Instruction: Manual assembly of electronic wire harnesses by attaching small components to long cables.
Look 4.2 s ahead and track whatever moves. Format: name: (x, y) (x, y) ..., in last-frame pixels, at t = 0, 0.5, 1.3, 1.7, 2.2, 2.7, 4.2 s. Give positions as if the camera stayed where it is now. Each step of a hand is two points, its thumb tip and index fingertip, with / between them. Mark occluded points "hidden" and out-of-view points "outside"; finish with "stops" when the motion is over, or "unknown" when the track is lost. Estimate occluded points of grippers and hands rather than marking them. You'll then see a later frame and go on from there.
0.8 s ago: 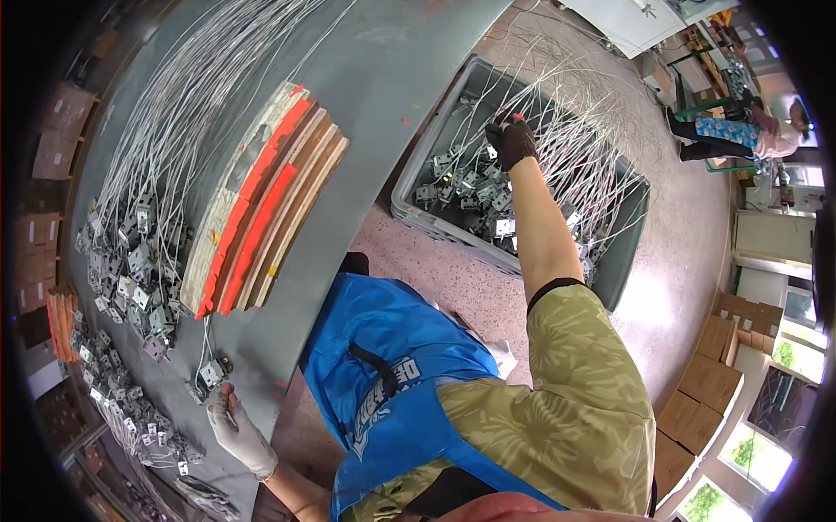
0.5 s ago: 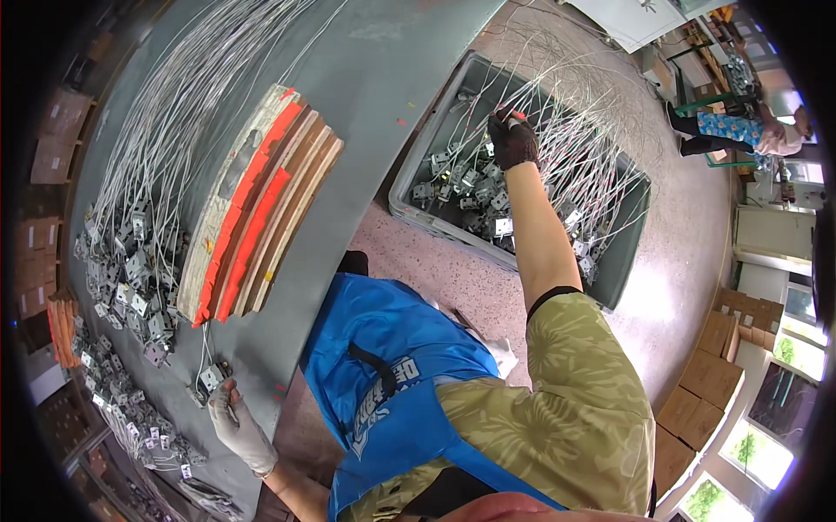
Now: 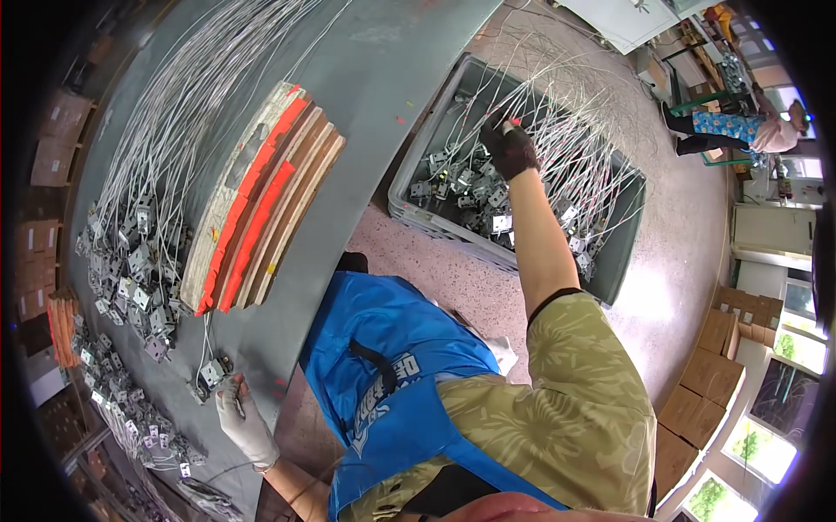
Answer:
long wire with metal component: (216, 372) (196, 368) (177, 342) (228, 431) (243, 453) (244, 453) (237, 446)
left hand: (241, 387)/(236, 380) (198, 367)/(187, 353) (178, 339)/(174, 334) (232, 424)/(225, 430) (263, 422)/(261, 420) (286, 379)/(270, 371) (293, 367)/(287, 368)
right hand: (498, 122)/(497, 117) (470, 191)/(462, 178) (403, 232)/(389, 219) (384, 134)/(376, 119) (393, 89)/(402, 70) (419, 32)/(431, 22) (441, 29)/(448, 29)

